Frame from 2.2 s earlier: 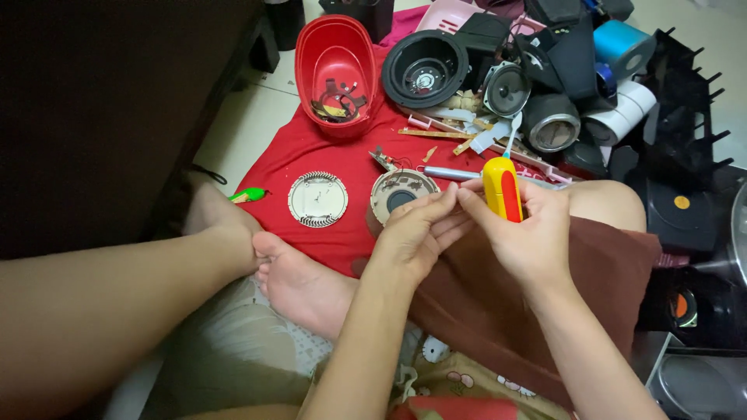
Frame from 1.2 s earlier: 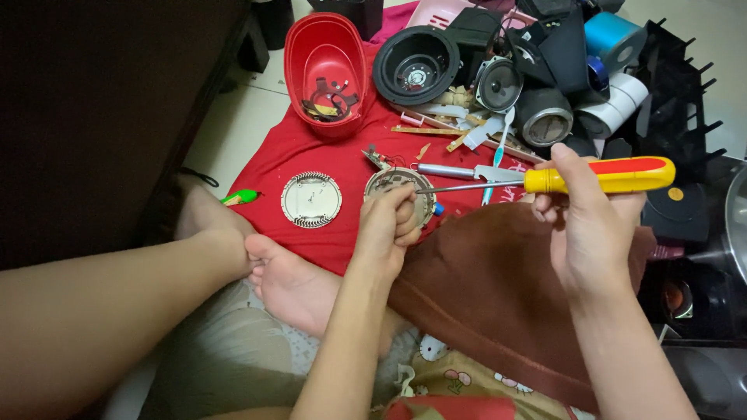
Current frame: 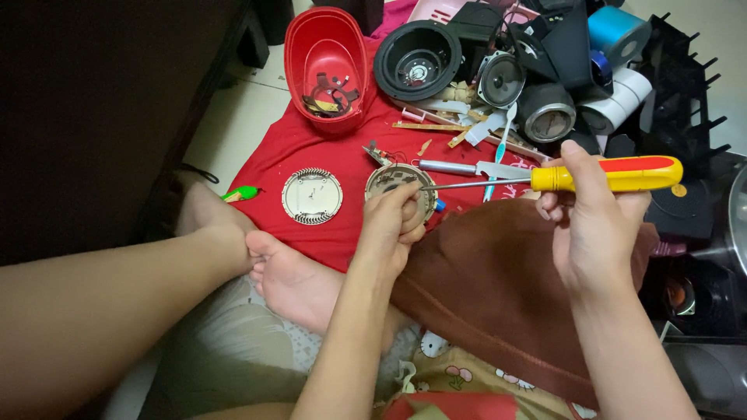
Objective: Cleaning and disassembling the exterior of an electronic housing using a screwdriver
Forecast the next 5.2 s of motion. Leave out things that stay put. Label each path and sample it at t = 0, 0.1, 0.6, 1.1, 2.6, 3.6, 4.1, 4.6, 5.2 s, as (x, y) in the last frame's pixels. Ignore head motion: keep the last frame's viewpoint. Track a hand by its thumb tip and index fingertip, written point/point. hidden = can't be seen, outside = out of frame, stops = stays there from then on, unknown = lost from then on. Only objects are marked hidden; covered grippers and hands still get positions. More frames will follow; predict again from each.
yellow and red screwdriver: (551, 180) (549, 180) (551, 179) (550, 182) (551, 180) (504, 176) (491, 174) (488, 173) (476, 146)
left hand: (412, 184)/(401, 201) (413, 185)/(400, 201) (413, 185)/(409, 198) (415, 190)/(409, 206) (414, 182)/(419, 200) (384, 188)/(391, 207) (384, 188)/(392, 206) (385, 190)/(392, 207) (388, 193)/(393, 205)
right hand: (576, 149)/(568, 161) (577, 148)/(568, 162) (580, 148)/(567, 160) (568, 155)/(559, 168) (571, 152)/(566, 162) (499, 160)/(505, 166) (490, 158)/(497, 168) (486, 157)/(494, 165) (467, 124)/(484, 128)

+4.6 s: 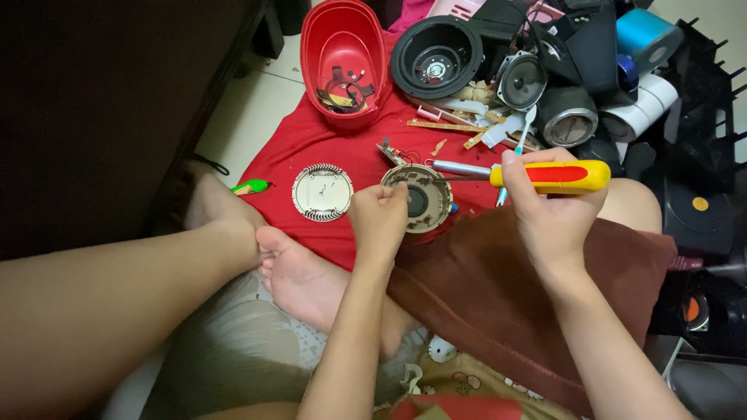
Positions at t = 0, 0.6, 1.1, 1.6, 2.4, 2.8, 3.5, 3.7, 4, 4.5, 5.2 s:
yellow and red screwdriver: (511, 176) (499, 147) (475, 121) (486, 121) (497, 132) (493, 137) stops
right hand: (510, 159)/(517, 168) (491, 124)/(508, 129) (456, 100)/(479, 101) (497, 105)/(499, 57) (501, 127)/(525, 97) (498, 133)/(542, 109) (499, 139)/(524, 108) (501, 143)/(528, 105) (487, 128)/(559, 122) (485, 120)/(558, 117) (491, 130)/(550, 118)

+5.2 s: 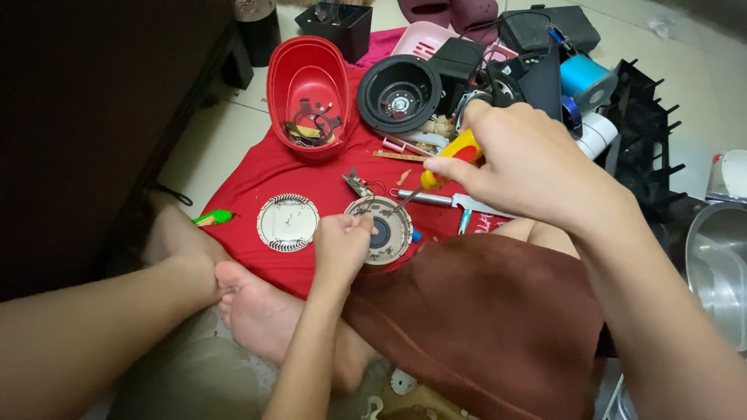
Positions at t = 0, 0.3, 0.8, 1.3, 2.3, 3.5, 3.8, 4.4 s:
right hand: (438, 163)/(490, 153) (450, 176)/(456, 137) (449, 164)/(460, 134) (428, 153)/(483, 135) (430, 138)/(501, 146) (453, 173)/(459, 140) (439, 165)/(473, 141) (440, 174)/(473, 161)

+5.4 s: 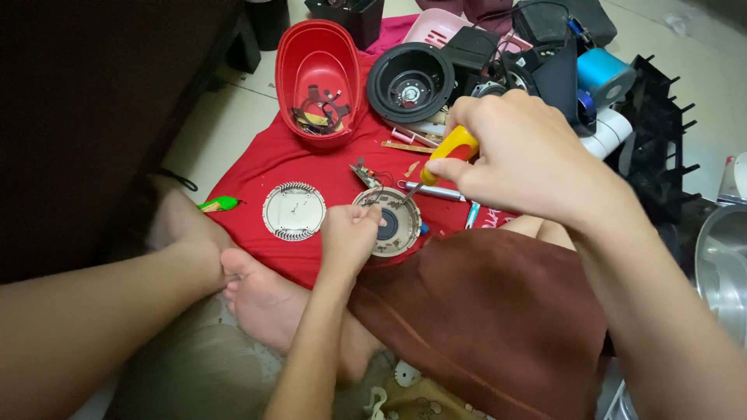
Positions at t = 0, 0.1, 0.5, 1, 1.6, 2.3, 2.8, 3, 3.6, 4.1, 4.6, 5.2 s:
yellow and red screwdriver: (435, 167) (433, 166) (439, 159) (527, 202) (486, 257) (473, 257) (469, 263) (465, 266) (457, 271) stops
left hand: (375, 210)/(381, 230) (375, 210)/(381, 230) (375, 209)/(381, 229) (371, 208)/(379, 220) (325, 208)/(332, 215) (339, 208)/(373, 208) (410, 177)/(400, 200) (420, 155)/(413, 172) (321, 220)/(267, 208) (310, 231)/(257, 226) (314, 256)/(252, 238) (315, 237)/(261, 220)
right hand: (447, 166)/(466, 147) (436, 163)/(470, 151) (440, 139)/(463, 141) (565, 143)/(542, 166) (505, 199)/(496, 225) (482, 202)/(485, 228) (476, 211)/(478, 234) (472, 212)/(474, 234) (455, 219)/(458, 240) (458, 226)/(464, 244) stops

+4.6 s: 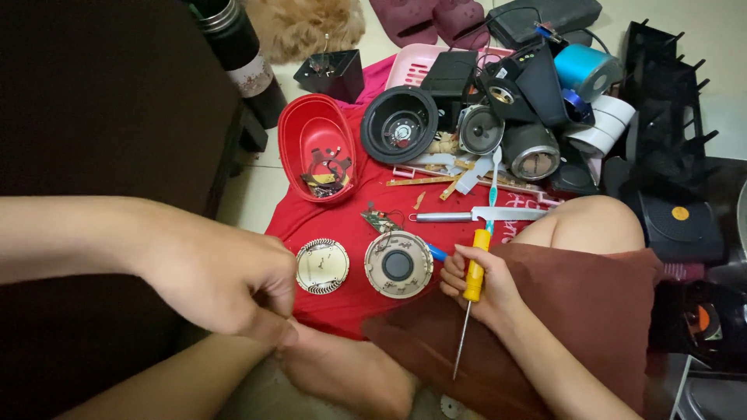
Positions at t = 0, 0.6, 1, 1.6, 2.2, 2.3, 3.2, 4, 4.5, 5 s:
yellow and red screwdriver: (472, 295) (468, 296) (469, 294) (466, 291) (479, 292) (488, 283) (371, 249) (332, 257) (333, 251) (346, 253)
left hand: (282, 332)/(219, 333) (286, 311)/(234, 309) (288, 291)/(260, 310) (305, 252)/(260, 258) (319, 252)/(287, 264) (320, 250)/(288, 263) (324, 246)/(330, 286) (318, 292)/(323, 327) (325, 244)/(330, 286) (332, 236)/(330, 281)
right hand: (460, 247)/(468, 265) (457, 248)/(465, 266) (458, 243)/(465, 265) (455, 240)/(463, 261) (460, 240)/(472, 259) (470, 229)/(481, 248) (330, 278)/(335, 264) (302, 277)/(298, 261) (304, 269)/(301, 251) (321, 269)/(316, 251)

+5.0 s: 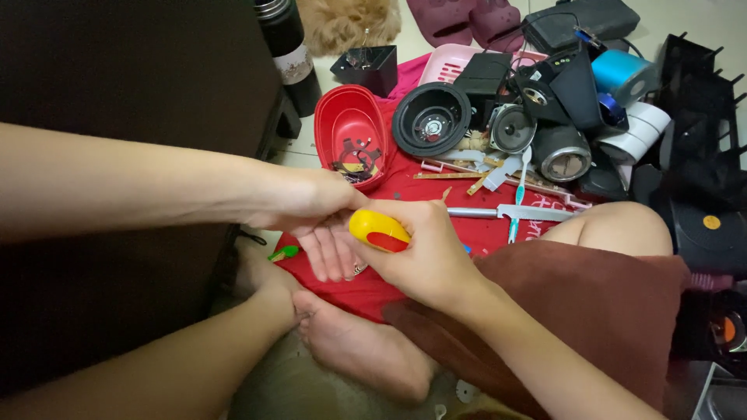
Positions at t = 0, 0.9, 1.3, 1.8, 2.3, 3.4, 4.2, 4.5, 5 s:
yellow and red screwdriver: (383, 233) (460, 229) (462, 237) (485, 246) (516, 301) (493, 295) (459, 312) (476, 305) (484, 310)
left hand: (368, 218)/(363, 262) (321, 178)/(259, 186) (319, 225)/(260, 236) (352, 245)/(322, 258) (417, 265)/(402, 279) (359, 226)/(393, 234) (393, 224)/(428, 212) (417, 235)/(440, 214) (376, 222)/(424, 201)
right hand: (358, 248)/(354, 230) (430, 238)/(425, 221) (424, 248)/(422, 234) (446, 253)/(448, 244) (502, 241)/(488, 249) (475, 240)/(473, 244) (438, 240)/(442, 273) (449, 245)/(455, 246) (456, 241)/(456, 226)

